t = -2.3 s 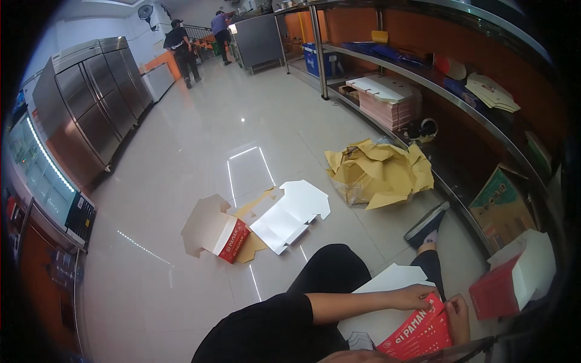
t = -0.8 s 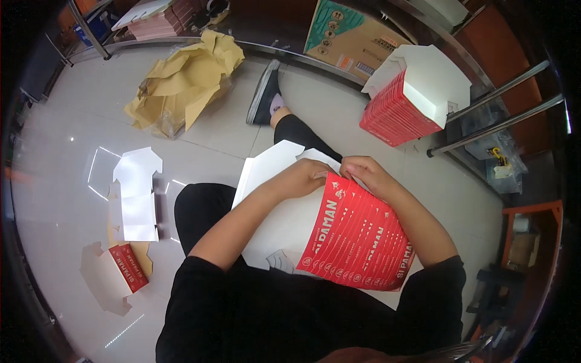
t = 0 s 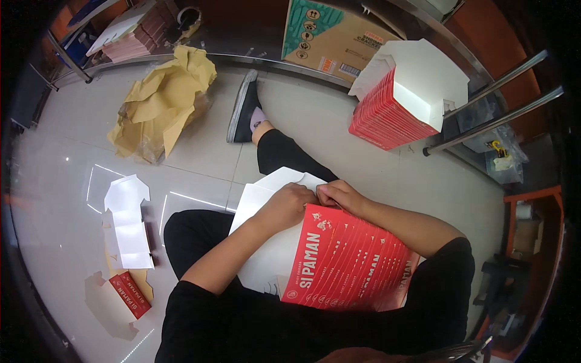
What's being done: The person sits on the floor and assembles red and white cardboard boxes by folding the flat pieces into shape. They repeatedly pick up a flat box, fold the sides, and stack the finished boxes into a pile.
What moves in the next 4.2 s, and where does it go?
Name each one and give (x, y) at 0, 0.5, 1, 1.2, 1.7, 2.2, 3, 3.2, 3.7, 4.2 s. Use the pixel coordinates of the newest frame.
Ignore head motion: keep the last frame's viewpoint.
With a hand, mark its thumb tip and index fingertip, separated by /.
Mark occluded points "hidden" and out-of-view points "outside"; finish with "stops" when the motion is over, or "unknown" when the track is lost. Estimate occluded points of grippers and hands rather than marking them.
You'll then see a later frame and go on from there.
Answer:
stack of nested red and white boxes: (338, 256) (331, 255) (337, 258) (340, 251) (346, 248) (347, 244) (324, 260) stops
red and white cardboard box: (129, 221) (129, 221) (129, 221) (129, 221) (129, 221) (129, 221) (134, 218) (130, 222) (99, 222) (121, 197)
left hand: (314, 211)/(314, 207) (323, 221)/(325, 202) (308, 212)/(303, 189) (278, 250)/(291, 230) (278, 232)/(292, 239) (284, 231)/(303, 239) (156, 237)/(155, 236) (149, 234)/(151, 240) (97, 239)/(99, 234) (94, 236)/(85, 213)
right hand: (321, 188)/(333, 203) (335, 212)/(339, 208) (339, 226)/(334, 212) (335, 208)/(331, 202) (364, 170)/(360, 188) (360, 176)/(352, 190) (254, 212)/(245, 205) (285, 347)/(231, 336) unknown

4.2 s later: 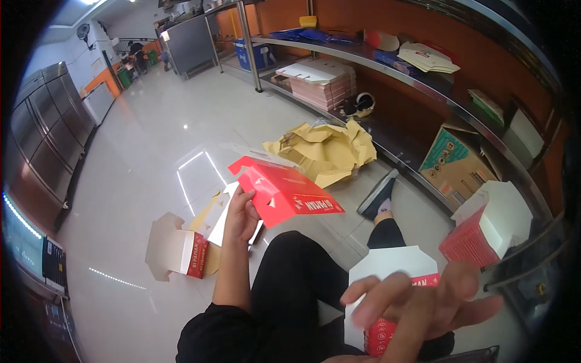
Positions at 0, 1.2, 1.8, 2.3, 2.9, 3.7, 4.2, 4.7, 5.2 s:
red and white cardboard box: (283, 189) (315, 197) (327, 196) (324, 187) (378, 223) (362, 245) (367, 206) (341, 198) (340, 205)
left hand: (256, 190)/(256, 173) (323, 210)/(318, 181) (329, 207)/(328, 184) (338, 207)/(338, 187) (368, 248)/(366, 213) (362, 249)/(354, 210) (316, 239)/(327, 209) (319, 204)/(320, 191) (330, 210)/(338, 192)
right hand: (488, 310)/(462, 284) (366, 244)/(361, 227) (367, 239)/(366, 222) (359, 225)/(356, 207) (391, 205)/(389, 183) (367, 240)/(365, 231) (425, 187)/(414, 184) (396, 199)/(399, 182) (345, 240)/(362, 216)

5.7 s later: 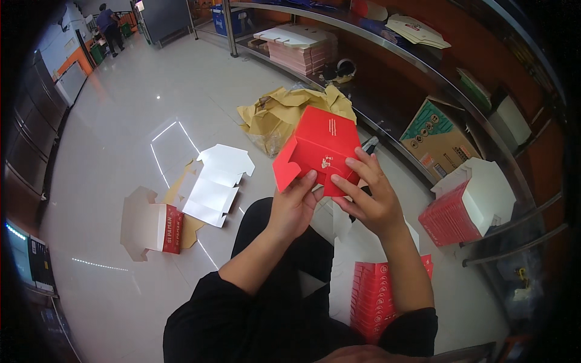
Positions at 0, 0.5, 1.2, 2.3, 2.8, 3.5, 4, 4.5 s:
stack of nested red and white boxes: (374, 290) (374, 290) (374, 290) (374, 290) (374, 290) (385, 304) (387, 296) (390, 291)
red and white cardboard box: (320, 154) (320, 173) (325, 199) (339, 195) (332, 181) (384, 237) (383, 234) (381, 242)
left hand: (311, 172)/(310, 153) (321, 178)/(315, 160) (320, 212)/(327, 197) (333, 217)/(338, 191) (330, 208)/(330, 180) (352, 259)/(358, 256) (380, 238)/(392, 219) (405, 226)/(414, 208)
right hand: (338, 202)/(335, 183) (338, 205)/(337, 185) (337, 204)/(341, 194) (353, 186)/(356, 173) (388, 172)/(385, 151) (414, 258)/(416, 259) (413, 252)/(417, 249) (417, 244)/(417, 244)

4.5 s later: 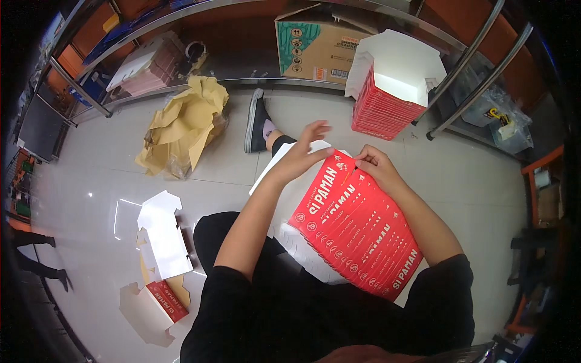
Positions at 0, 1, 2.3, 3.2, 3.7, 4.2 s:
stack of nested red and white boxes: (356, 231) (355, 225) (351, 233) (367, 224) (364, 231) (368, 233)
left hand: (329, 156)/(327, 131) (342, 173)/(346, 163) (314, 162)/(321, 155) (306, 197)/(320, 209) (327, 243)/(331, 192) (334, 253)/(330, 217)
right hand: (357, 162)/(357, 162) (356, 158)/(350, 162) (352, 160)/(351, 170) (384, 161)/(369, 160) (417, 199)/(405, 186) (417, 219)/(404, 222)

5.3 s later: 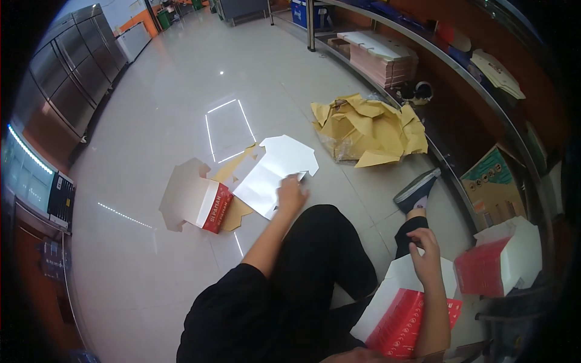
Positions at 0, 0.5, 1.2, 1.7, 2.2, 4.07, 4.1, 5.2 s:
red and white cardboard box: (274, 174) (277, 172) (394, 201) (433, 229) (435, 228) (425, 235) (432, 234) (417, 214)
left hand: (309, 193)/(301, 177) (280, 185)/(274, 190) (378, 209)/(376, 190) (400, 229)/(404, 207) (408, 229)/(411, 209) (387, 231)/(399, 192) (383, 227)/(394, 189) (396, 209)/(403, 205)
right hand: (415, 245)/(414, 234) (405, 245)/(402, 236) (397, 258)/(394, 246) (414, 273)/(416, 262) (413, 261)/(423, 242) (445, 239)/(440, 239) (451, 240)/(445, 238) (405, 252)/(425, 227)

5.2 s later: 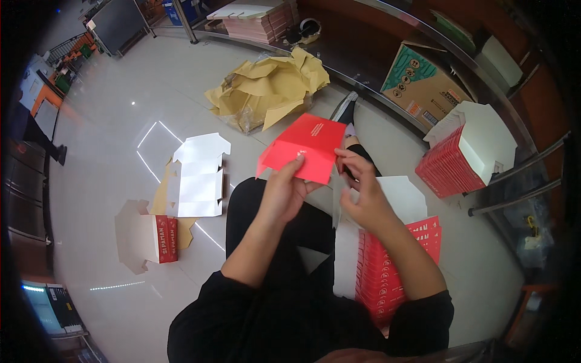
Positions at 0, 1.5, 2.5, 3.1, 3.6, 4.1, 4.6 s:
red and white cardboard box: (304, 152) (310, 190) (320, 177) (311, 169) (308, 168) (326, 172) (321, 173)
left hand: (300, 155)/(311, 146) (278, 173)/(260, 176) (327, 189)/(329, 161) (311, 179)/(312, 156) (311, 181)/(309, 159) (329, 198)/(332, 184) (307, 201)/(323, 191)
right hand: (337, 193)/(344, 159) (354, 217)/(345, 180) (351, 224)/(366, 190) (348, 207)/(343, 189) (344, 206)/(339, 186) (367, 189)/(364, 147) (341, 196)/(348, 180)

